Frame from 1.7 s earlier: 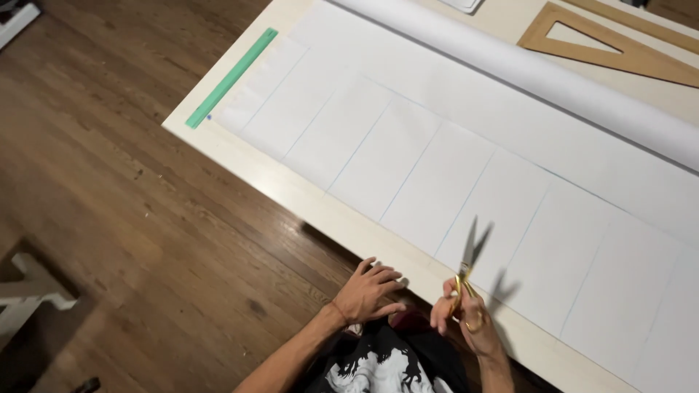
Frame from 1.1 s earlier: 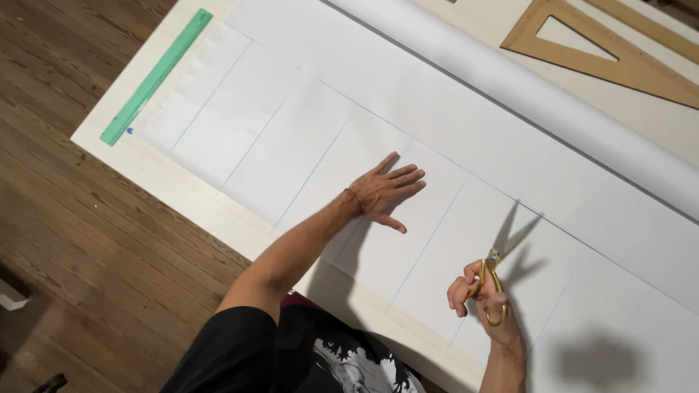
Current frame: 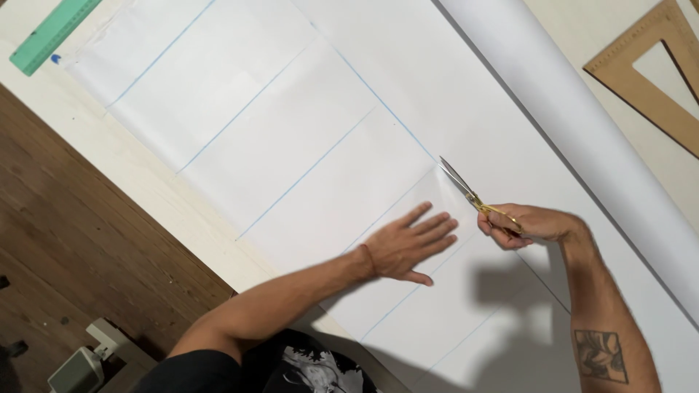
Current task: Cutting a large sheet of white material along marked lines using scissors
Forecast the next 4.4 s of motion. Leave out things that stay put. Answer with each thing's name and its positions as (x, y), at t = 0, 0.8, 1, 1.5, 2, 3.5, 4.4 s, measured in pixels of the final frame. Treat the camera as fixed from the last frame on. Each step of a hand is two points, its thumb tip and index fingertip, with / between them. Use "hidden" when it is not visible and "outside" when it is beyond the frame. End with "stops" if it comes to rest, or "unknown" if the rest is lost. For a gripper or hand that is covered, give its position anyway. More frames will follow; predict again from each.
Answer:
gold-handled scissors: (476, 201) (461, 188) (461, 187) (460, 186) (457, 182) (444, 165) (429, 152)
left hand: (434, 288)/(456, 236) (443, 287)/(470, 240) stops
right hand: (485, 214)/(495, 238) (465, 208)/(473, 221) (467, 209)/(473, 221) (467, 207)/(472, 222) (464, 203)/(470, 216) (446, 186)/(452, 200) (430, 174)/(450, 182)

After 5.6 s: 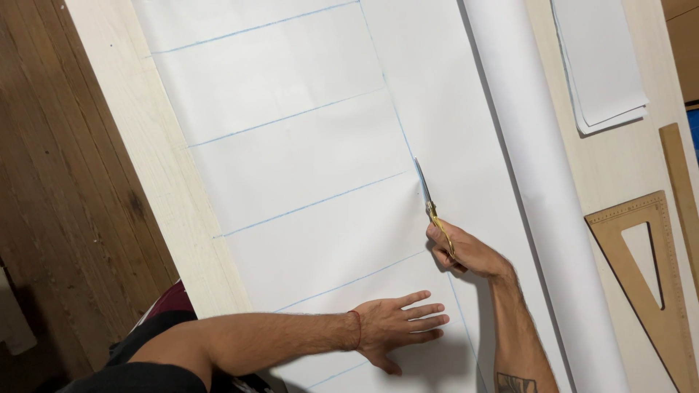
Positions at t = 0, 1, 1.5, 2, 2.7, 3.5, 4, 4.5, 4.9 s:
gold-handled scissors: (430, 207) (425, 187) (421, 173) (418, 162) (411, 143) (405, 124) (402, 113) (404, 116) (400, 108)
left hand: (396, 372)/(439, 331) (397, 375)/(439, 332) (398, 374)/(439, 334) (397, 370)/(439, 332) (411, 344)/(443, 333) (425, 340)/(441, 336) (420, 343)/(441, 339) (333, 164)/(325, 98) (332, 162)/(319, 96)
right hand: (424, 228)/(441, 244) (418, 206)/(436, 223) (414, 192)/(433, 211) (412, 181)/(429, 198) (406, 162)/(422, 181) (400, 141)/(417, 161) (397, 131)/(415, 152) (405, 129)/(404, 156) (402, 123)/(399, 147)

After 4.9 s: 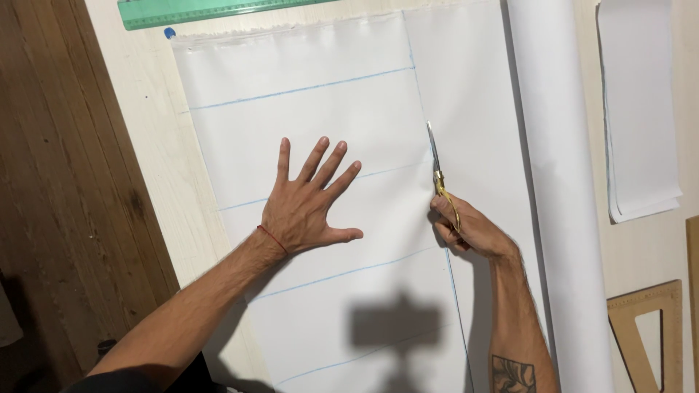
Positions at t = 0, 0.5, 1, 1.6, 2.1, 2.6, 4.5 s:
gold-handled scissors: (438, 178) (436, 167) (434, 154) (430, 135) (426, 118) (423, 98) hidden
left hand: (366, 236)/(360, 164) (366, 236)/(359, 164) (366, 236)/(360, 165) (365, 233)/(359, 163) (364, 233)/(358, 162) (363, 233)/(357, 162) (192, 276)/(207, 210)
right hand: (439, 196)/(431, 215) (438, 184)/(428, 204) (435, 168)/(430, 192) (430, 149)/(427, 175) (428, 130)/(425, 159) (422, 110)/(421, 140) unknown

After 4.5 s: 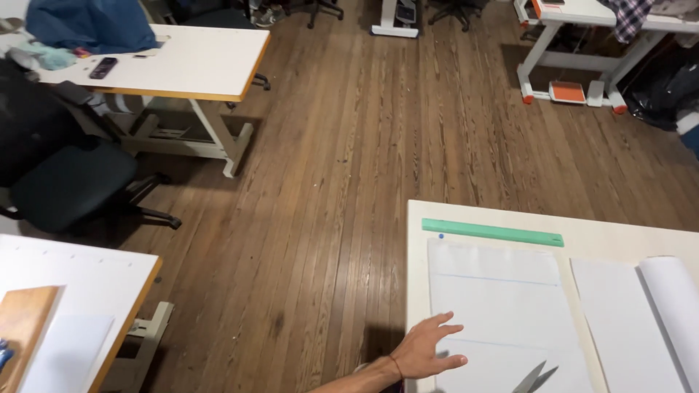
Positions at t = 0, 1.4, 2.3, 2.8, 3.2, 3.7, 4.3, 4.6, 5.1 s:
gold-handled scissors: hidden (333, 320) (397, 340) (407, 314) (403, 286) (399, 290) (412, 281) (411, 286) (407, 285)
narrow white fabric strip: (494, 262) (494, 262) (494, 262) (494, 262) (494, 262) (494, 262) (501, 274) stops
left hand: (463, 363)/(461, 328) (258, 368)/(289, 327) (404, 291)/(414, 284) (442, 242)/(446, 247) (454, 242)/(454, 242) (465, 223)/(468, 219) (450, 267)/(440, 271) (434, 274)/(430, 269) (437, 270)/(435, 262)

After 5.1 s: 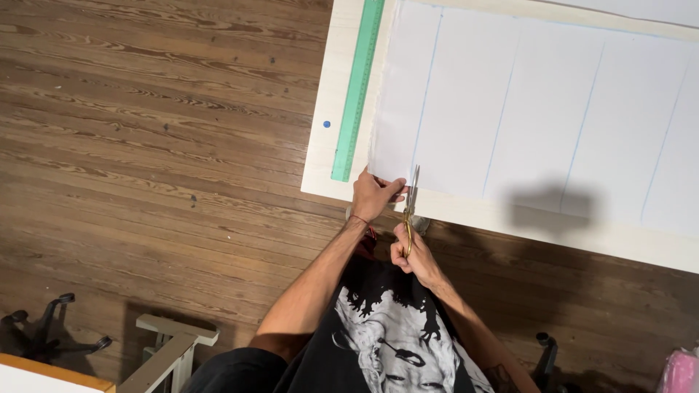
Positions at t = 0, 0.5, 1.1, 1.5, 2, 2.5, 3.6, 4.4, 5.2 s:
gold-handled scissors: (408, 212) (408, 211) (408, 211) (409, 208) (411, 201) (412, 194) (415, 173) (421, 143) (424, 115)
right hand: (402, 224)/(389, 233) (402, 224)/(388, 232) (400, 224)/(388, 232) (401, 221)/(389, 231) (403, 209)/(392, 224) (406, 200)/(392, 217) (411, 176)/(401, 198) (415, 143)/(409, 168) (418, 113)/(415, 141)

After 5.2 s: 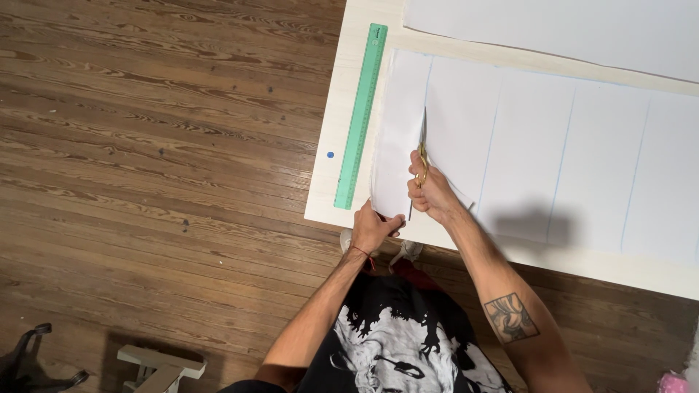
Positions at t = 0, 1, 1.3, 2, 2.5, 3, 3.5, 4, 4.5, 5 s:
gold-handled scissors: (422, 148) (427, 115) (428, 105) (429, 95) (429, 91) (423, 97) (423, 249) (455, 272) (412, 272) (370, 377)
narrow white fabric strip: (399, 135) (401, 135) (401, 135) (401, 138) (399, 139) (394, 140) (381, 136) (384, 200) (395, 317) outside
left hand: (400, 220)/(386, 211) (399, 221)/(386, 213) (400, 220)/(387, 213) (401, 222)/(387, 215) (399, 221)/(386, 215) (397, 220)/(382, 214) (376, 200)/(373, 193) (395, 256)/(399, 247) (392, 341)/(397, 345) outside
right hand: (416, 147)/(414, 172) (420, 112)/(420, 139) (419, 102)/(420, 130) (420, 90)/(421, 119) (419, 88)/(421, 114) (418, 92)/(412, 120) (452, 272)/(435, 287) (483, 296)/(467, 294) (418, 319)/(417, 282) (378, 392)/(382, 385)

